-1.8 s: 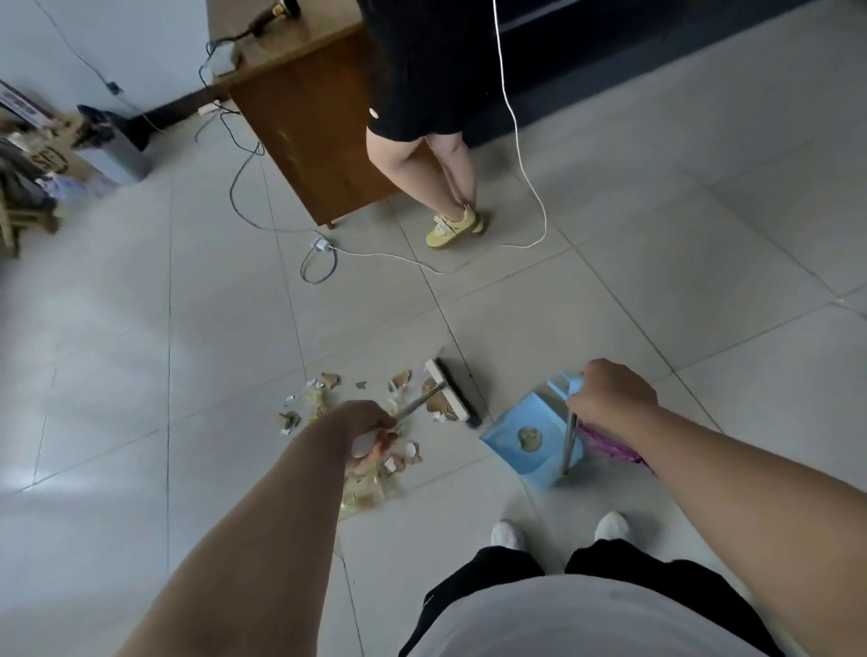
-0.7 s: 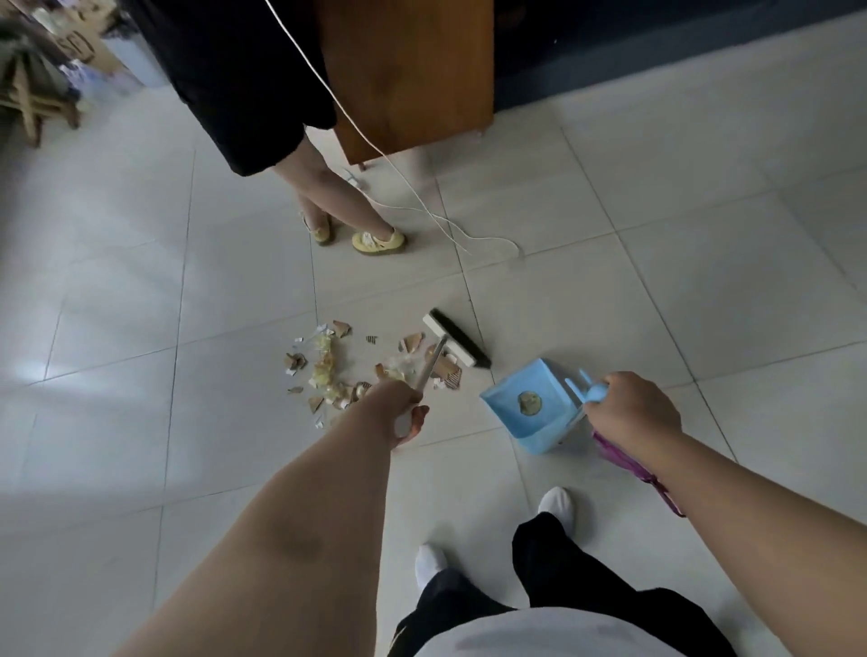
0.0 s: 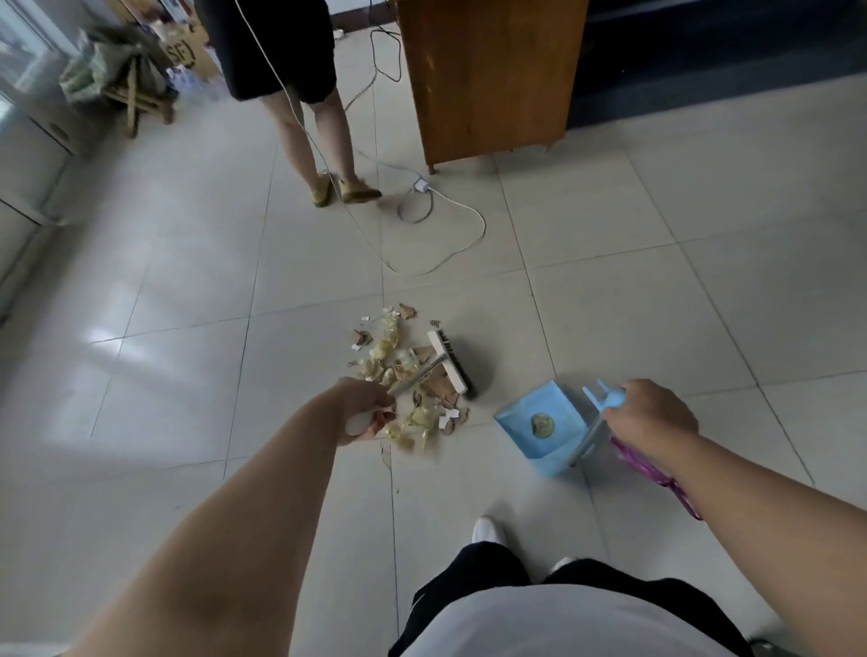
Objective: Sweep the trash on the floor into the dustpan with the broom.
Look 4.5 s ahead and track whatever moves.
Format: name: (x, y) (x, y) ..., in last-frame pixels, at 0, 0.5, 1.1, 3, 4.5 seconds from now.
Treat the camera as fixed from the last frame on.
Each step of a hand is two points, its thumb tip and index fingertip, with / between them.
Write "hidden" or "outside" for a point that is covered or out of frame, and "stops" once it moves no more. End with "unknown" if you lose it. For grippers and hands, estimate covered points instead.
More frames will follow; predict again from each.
white broom: (443, 358) (461, 426) (337, 445) (305, 286) (283, 354)
blue long-handled dustpan: (547, 428) (549, 507) (486, 495) (369, 354) (386, 406)
pile of scraps and peels: (404, 382) (410, 406) (395, 424) (346, 305) (359, 377)
left hand: (388, 406)/(391, 405) (407, 484)/(406, 470) (297, 507)/(302, 515) (280, 333)/(290, 331) (245, 388)/(249, 389)
right hand: (613, 413)/(622, 407) (604, 463)/(602, 458) (535, 447)/(530, 442) (414, 331)/(419, 331) (428, 377)/(434, 372)

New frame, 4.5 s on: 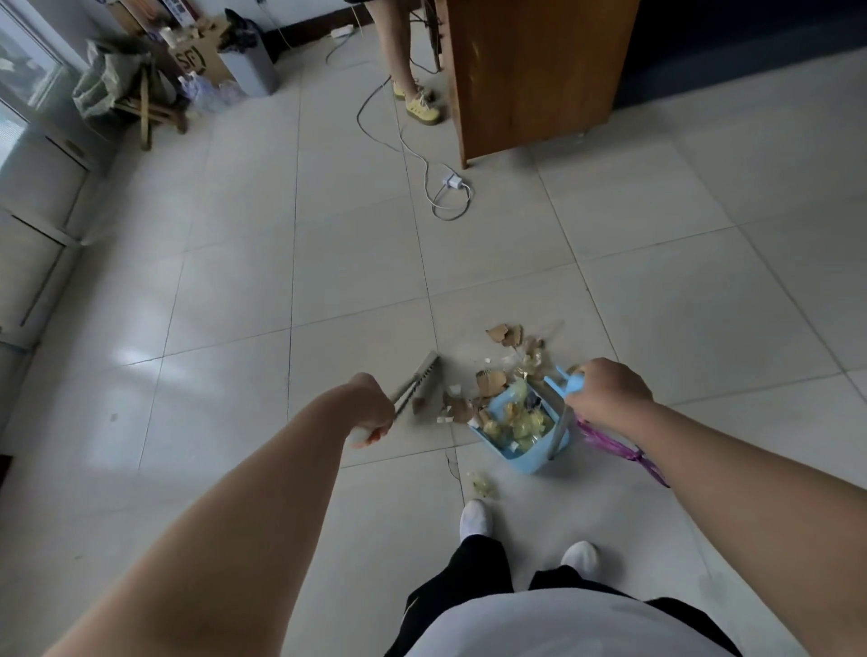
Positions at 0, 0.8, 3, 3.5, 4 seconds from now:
white broom: (416, 382) (528, 417) hidden (567, 318) (638, 327)
blue long-handled dustpan: (526, 431) (549, 450) (793, 489) (690, 415) (666, 394)
pile of scraps and peels: (509, 404) (552, 435) hidden (674, 386) (669, 367)
left hand: (380, 423)/(385, 424) (462, 442)/(465, 430) unknown
right hand: (575, 398)/(577, 391) (585, 409)/(591, 401) (853, 452)/(858, 447) (773, 398)/(775, 392) (747, 371)/(747, 369)

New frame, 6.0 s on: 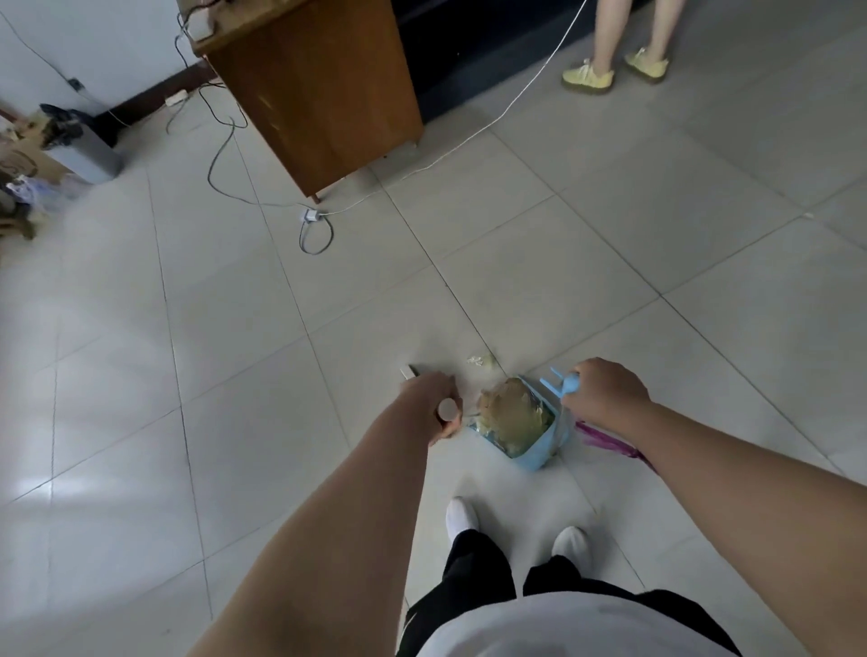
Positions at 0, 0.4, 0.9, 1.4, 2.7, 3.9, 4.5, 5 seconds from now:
white broom: (410, 374) (412, 357) (425, 346) (454, 395) (445, 429) (416, 473) (473, 513) (480, 494)
blue long-handled dustpan: (523, 428) (515, 425) (472, 413) (481, 437) (467, 468) (507, 537) (521, 545) (548, 572)
pile of scraps and peels: (512, 416) (503, 414) (466, 401) (475, 427) (462, 459) (498, 531) (512, 538) (539, 564)
left hand: (452, 400)/(452, 394) (392, 388)/(394, 386) (383, 407)/(395, 402) (379, 428)/(396, 418) (346, 428)/(376, 418) (358, 543)/(370, 532) (362, 538)/(382, 511) (429, 579)/(439, 568)
right hand: (569, 391)/(577, 391) (556, 391)/(569, 382) (537, 403)/(538, 408) (527, 395)/(538, 391) (536, 455)/(540, 455) (570, 506)/(575, 494) (583, 512)/(590, 498) (623, 549)/(627, 532)

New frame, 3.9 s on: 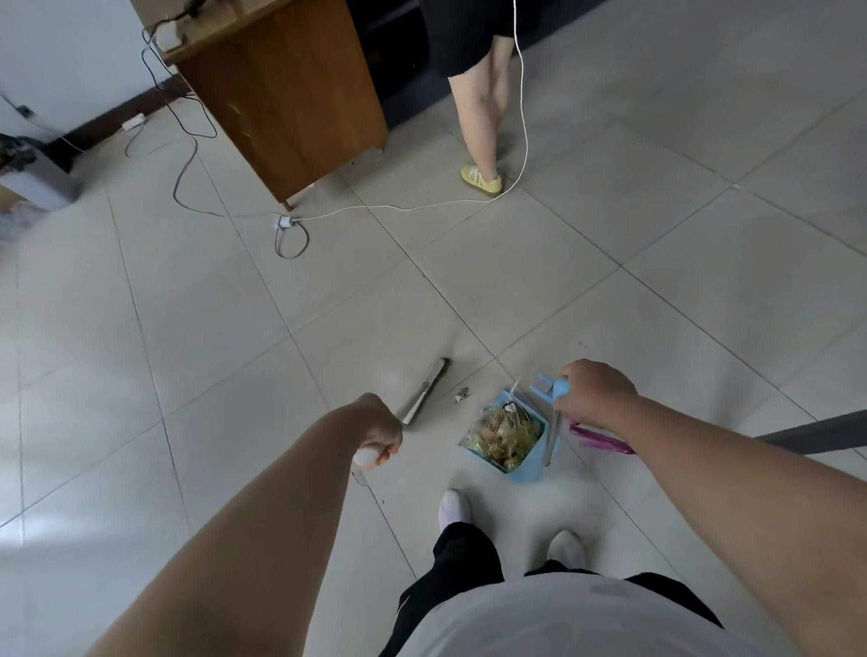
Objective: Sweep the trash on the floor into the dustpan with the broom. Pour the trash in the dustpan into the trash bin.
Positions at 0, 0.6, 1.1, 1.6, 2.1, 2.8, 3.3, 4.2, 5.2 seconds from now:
white broom: (425, 390) (483, 403) (485, 399) (513, 400) (499, 430) (495, 469) (553, 564) (585, 595) (171, 540)
blue long-handled dustpan: (512, 439) (525, 444) (551, 460) (550, 474) (526, 511) (550, 559) (575, 586) (596, 605) (250, 535)
pile of scraps and peels: (504, 435) (516, 439) (543, 455) (542, 468) (518, 502) (541, 550) (567, 580) (588, 597) (244, 527)
left hand: (380, 455)/(389, 447) (388, 429)/(401, 414) (448, 475)/(455, 470) (423, 398)/(429, 399) (431, 478)/(436, 478) (425, 495)/(427, 496) (462, 558)/(463, 554) (502, 604)/(501, 598) (113, 594)/(128, 579)
right hand: (564, 401)/(567, 392) (576, 404)/(580, 395) (612, 425)/(615, 415) (616, 451)/(627, 450) (610, 522)/(612, 519) (624, 555)/(635, 541) (645, 578)/(650, 560) (668, 568)/(667, 556) (280, 461)/(292, 460)

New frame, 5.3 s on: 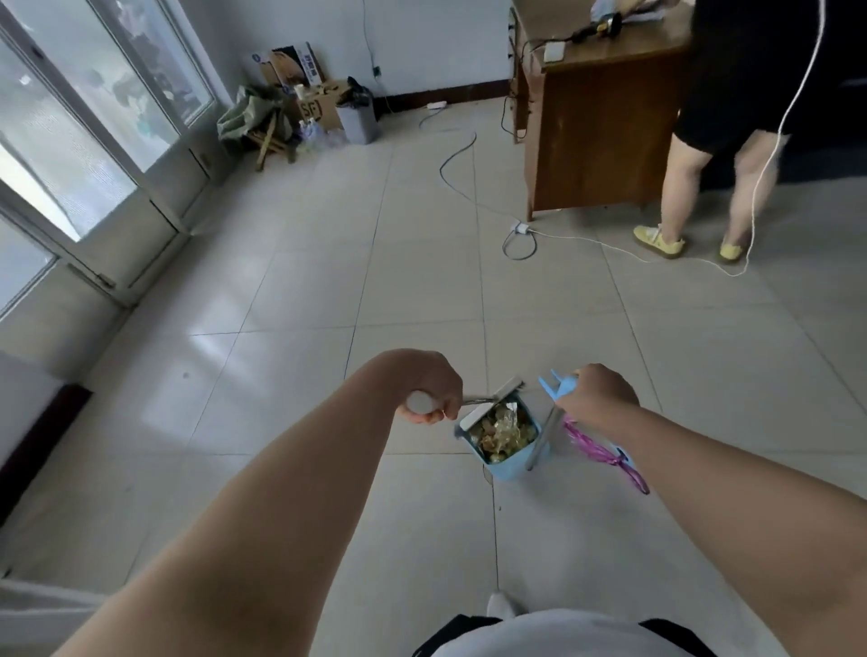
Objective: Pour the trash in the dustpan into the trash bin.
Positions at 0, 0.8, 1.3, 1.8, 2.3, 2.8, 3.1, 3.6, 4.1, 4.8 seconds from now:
white broom: (488, 402) (392, 286) (349, 221) (284, 173) (289, 121) (294, 89) (285, 80) (293, 61) (315, 27) (311, 17)
blue long-handled dustpan: (505, 440) (418, 334) (380, 273) (316, 225) (316, 172) (316, 133) (306, 120) (311, 101) (328, 63) (331, 44)
pile of scraps and peels: (503, 432) (415, 330) (377, 271) (314, 223) (314, 170) (314, 131) (305, 118) (310, 99) (328, 61) (330, 43)
left hand: (444, 412)/(446, 410) (369, 280)/(365, 281) (335, 215)/(333, 218) (285, 161)/(281, 161) (286, 113)/(282, 113) (291, 80)/(288, 81) (286, 73)/(282, 72) (293, 52)/(292, 54) (313, 22)/(312, 21) (312, 8)/(311, 9)
right hand: (565, 395)/(574, 398) (452, 287)/(451, 293) (404, 234)/(406, 239) (349, 192)/(349, 193) (342, 146)/(342, 147) (340, 109)/(339, 109) (330, 98)/(327, 95) (333, 78)/(332, 81) (347, 51)/(346, 50) (350, 33)/(350, 36)

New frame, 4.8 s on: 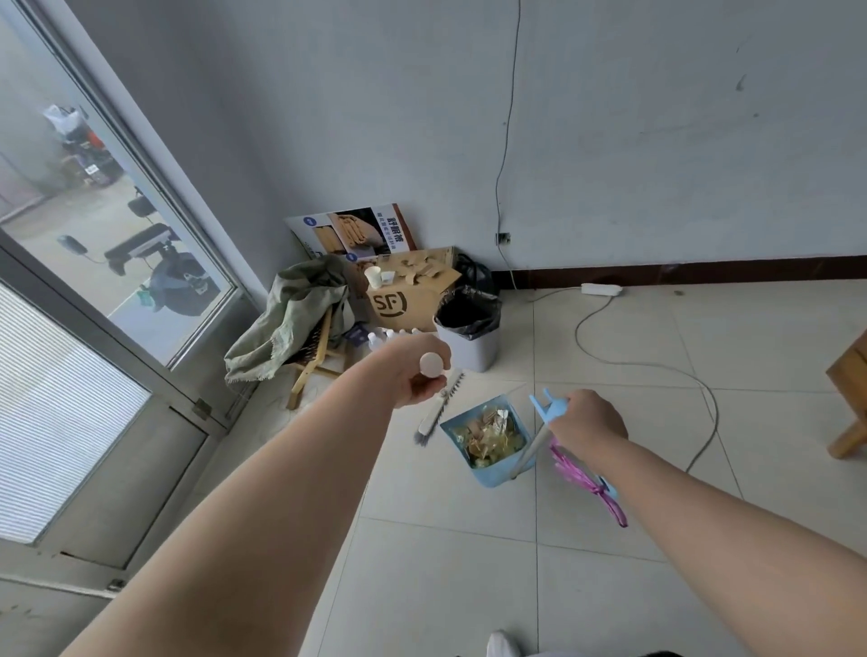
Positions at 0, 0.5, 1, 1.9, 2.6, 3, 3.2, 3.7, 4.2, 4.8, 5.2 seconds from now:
white broom: (442, 406) (404, 384) (451, 353) (439, 299) (463, 303) (469, 298) (468, 299) (473, 307) (485, 315) (470, 333) (454, 360)
blue long-handled dustpan: (492, 443) (488, 371) (479, 278) (453, 243) (468, 251) (466, 233) (468, 239) (491, 238) (490, 249) (470, 232) (478, 296)
pile of scraps and peels: (489, 438) (488, 358) (484, 265) (469, 235) (488, 259) hidden hidden hidden hidden (509, 285) (509, 285)
left hand: (446, 369)/(441, 366) (430, 327)/(424, 329) (448, 305)/(443, 305) (433, 277)/(431, 277) (447, 284)/(441, 289) (454, 279)/(446, 283) (455, 279)/(447, 283) (458, 284)/(450, 287) (466, 292)/(457, 299) (461, 293)/(455, 298) (453, 317)/(448, 319)
right hand: (565, 417)/(562, 423) (566, 335)/(556, 331) (563, 261)/(555, 258) (535, 291)/(536, 288) (537, 309)/(535, 309) (538, 300)/(540, 294) (540, 302)/(541, 299) (552, 304)/(552, 295) (555, 309)/(557, 301) (593, 274)/(595, 265) (581, 259)/(581, 255)

